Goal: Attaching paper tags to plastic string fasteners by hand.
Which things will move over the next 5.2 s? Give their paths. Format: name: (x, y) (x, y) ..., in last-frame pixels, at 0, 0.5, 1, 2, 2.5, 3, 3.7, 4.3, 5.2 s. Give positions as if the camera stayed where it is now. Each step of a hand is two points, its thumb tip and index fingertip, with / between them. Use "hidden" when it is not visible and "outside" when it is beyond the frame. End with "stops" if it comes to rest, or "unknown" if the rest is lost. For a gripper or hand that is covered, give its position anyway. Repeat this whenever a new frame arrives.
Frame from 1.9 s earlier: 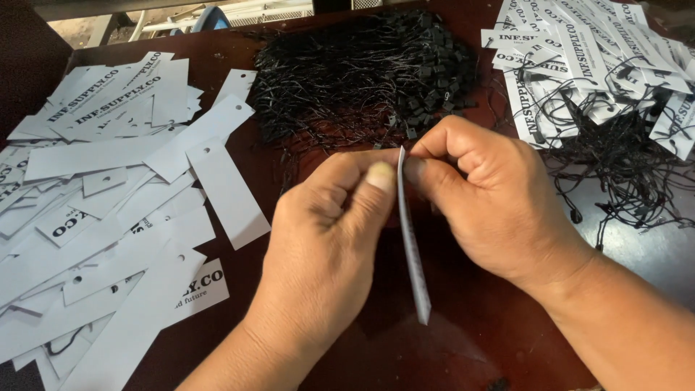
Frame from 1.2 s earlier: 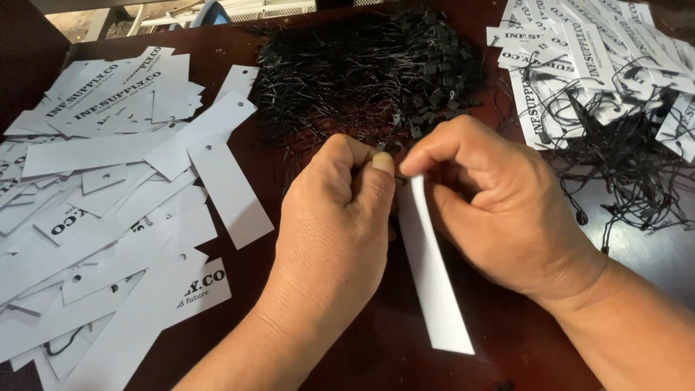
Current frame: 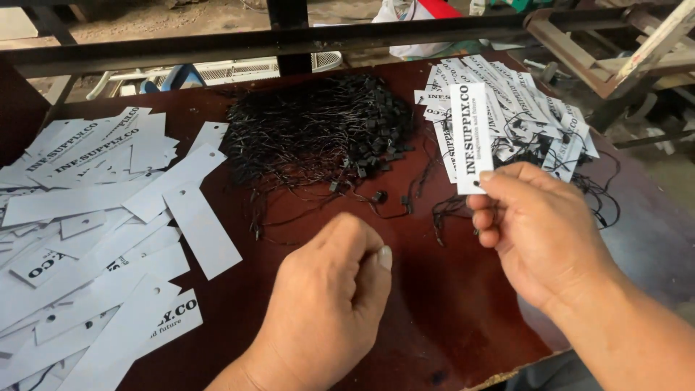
white printed paper tag: (471, 138) (488, 127) (539, 94) hidden hidden hidden hidden hidden hidden
black string fastener: (462, 204) (479, 194) (536, 161) hidden hidden hidden hidden hidden hidden
black string fastener: hidden hidden hidden (373, 198) (374, 203) (386, 195) (368, 205) (366, 208) (364, 216)
left hand: (374, 251)/(376, 262) (392, 256)/(388, 282) (387, 263)/(382, 261) (329, 222)/(329, 235) (332, 227)/(332, 241) (333, 229)/(333, 241) (357, 239)/(354, 224) (366, 243)/(351, 183) (357, 240)/(368, 204)
right hand: (480, 182)/(490, 190) (501, 169)/(505, 168) (551, 130)/(548, 127) (374, 206)/(367, 189) (384, 202)/(379, 194) (396, 186)/(394, 188) (390, 198)/(393, 196) (400, 198)/(383, 212) (386, 209)/(376, 208)

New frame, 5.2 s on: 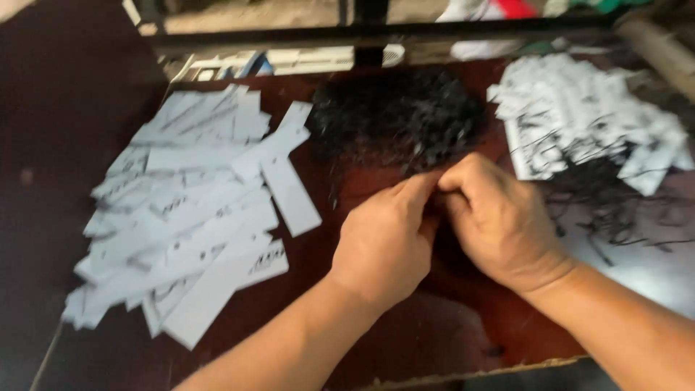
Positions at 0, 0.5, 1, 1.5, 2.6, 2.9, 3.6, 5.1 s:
black string fastener: (437, 195) (454, 184) (465, 176) (469, 176) (457, 198) (463, 208) (450, 232) (455, 224)
left hand: (427, 216)/(441, 185) (400, 204)/(407, 213) (386, 202)/(392, 205) (359, 201)/(365, 202) (430, 198)/(428, 200) (428, 220)/(436, 227) (451, 218)/(447, 204) (300, 174)/(253, 168)
right hand: (458, 191)/(450, 188) (496, 166)/(506, 168) (531, 153)/(536, 155) (564, 155)/(572, 150) (483, 193)/(473, 201) (495, 202)/(490, 212) (446, 241)/(443, 232) (463, 230)/(469, 242)

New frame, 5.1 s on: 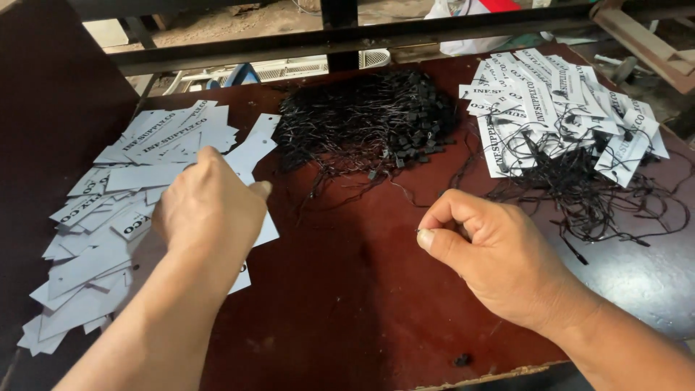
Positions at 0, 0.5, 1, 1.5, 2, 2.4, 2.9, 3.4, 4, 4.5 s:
white printed paper tag: (258, 217) (254, 198) (399, 263) (417, 254) (408, 273) (401, 280) (412, 258) (399, 245) (555, 107) (583, 91)
black string fastener: (419, 230) (420, 227) (414, 204) (423, 202) (418, 211) (416, 216) (397, 203) (390, 202) (449, 190) (530, 165)
left hand: (264, 185)/(216, 181) (232, 189)/(237, 180) (392, 233)/(398, 205) (420, 206)/(420, 199) (409, 210)/(422, 218) (405, 214)/(405, 232) (373, 197)/(382, 209) (368, 193)/(382, 206) (364, 239)/(370, 251) (369, 247)/(377, 254)
right hand: (427, 236)/(434, 249) (426, 231)/(433, 247) (421, 210)/(422, 222) (433, 208)/(429, 216) (416, 217)/(423, 228) (411, 225)/(421, 227) (431, 245)/(407, 213) (400, 254)/(401, 218) (507, 148)/(495, 140) (564, 110)/(557, 115)

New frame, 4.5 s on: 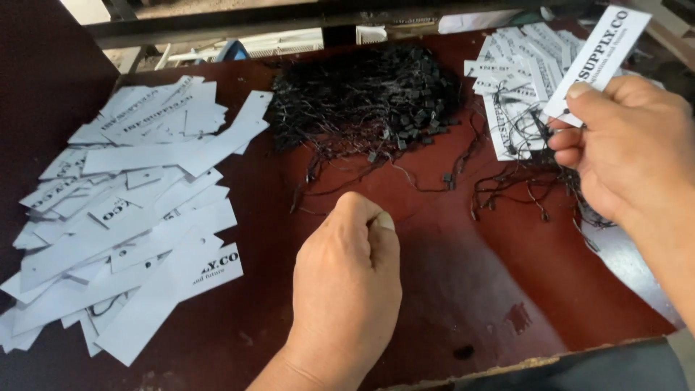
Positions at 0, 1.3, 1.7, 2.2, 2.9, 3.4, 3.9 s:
white printed paper tag: (598, 65) (568, 69) stops
left hand: (370, 233)/(378, 241) (398, 239)/(388, 241) (398, 231)/(385, 235) (372, 193)/(367, 204) (380, 202)/(373, 207) (407, 200)/(405, 196) (428, 201)/(432, 161)
right hand: (576, 87)/(567, 93) (457, 150)/(447, 133) (453, 146)/(444, 132) (472, 140)/(462, 133) (461, 180)/(461, 184) (448, 171)/(452, 169) (444, 187)/(442, 180)

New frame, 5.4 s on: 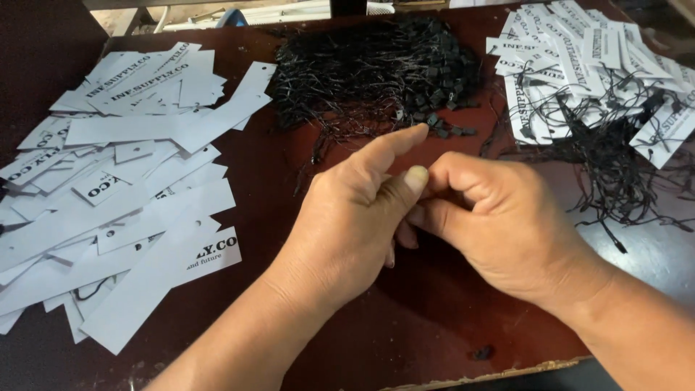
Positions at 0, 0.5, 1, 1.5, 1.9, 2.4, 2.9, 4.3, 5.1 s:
white printed paper tag: (149, 281) (149, 281) (150, 302) (232, 261) (420, 231) (421, 233) (419, 241) (528, 111) (640, 46)
black string fastener: (421, 195) (404, 197) (405, 198) (405, 200) (435, 178) (436, 170) (438, 173) (435, 194) (605, 121)
left hand: (422, 175)/(426, 129) (202, 197)/(167, 189) (194, 245)/(175, 217) (242, 182)/(213, 225) (416, 154)/(405, 185) (418, 185)/(439, 167) (425, 194)/(449, 177) (407, 195)/(406, 213) (451, 234)/(434, 232)
right hand: (409, 208)/(416, 222) (417, 199)/(422, 214) (419, 201)/(425, 216) (421, 199)/(426, 215) (440, 178)/(447, 196) (443, 175)/(444, 192) (444, 171)/(444, 187) (475, 163)/(454, 180) (624, 67)/(631, 56)

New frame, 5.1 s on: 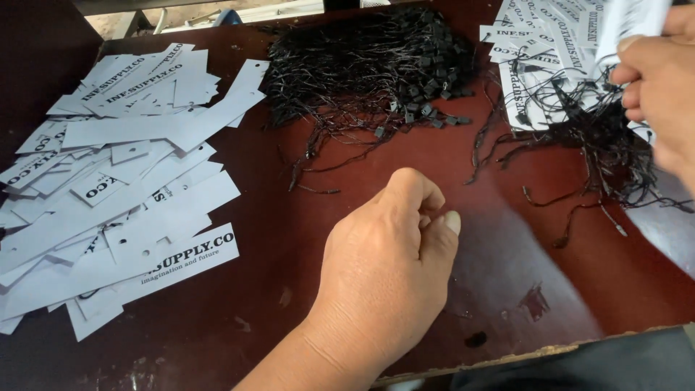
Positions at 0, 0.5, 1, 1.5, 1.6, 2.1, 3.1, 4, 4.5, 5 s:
white printed paper tag: (633, 22) (562, 37) stops
black string fastener: hidden hidden hidden hidden hidden hidden (371, 132) (391, 134) stops
left hand: (446, 220)/(429, 219) (445, 224)/(430, 224) (407, 193)/(404, 208) (343, 163)/(343, 181) (338, 161)/(338, 176) (346, 145)/(335, 162) (348, 151)/(339, 165) (347, 153)/(337, 169) (349, 152)/(338, 168) (350, 151)/(341, 164)
right hand: (621, 47)/(628, 36) (628, 54)/(658, 13) (432, 169)/(417, 146) (443, 145)/(430, 111) (442, 146)/(421, 112) (442, 141)/(434, 111) (420, 150)/(383, 122) (425, 132)/(438, 138) (432, 132)/(427, 128) (425, 135)/(440, 132)

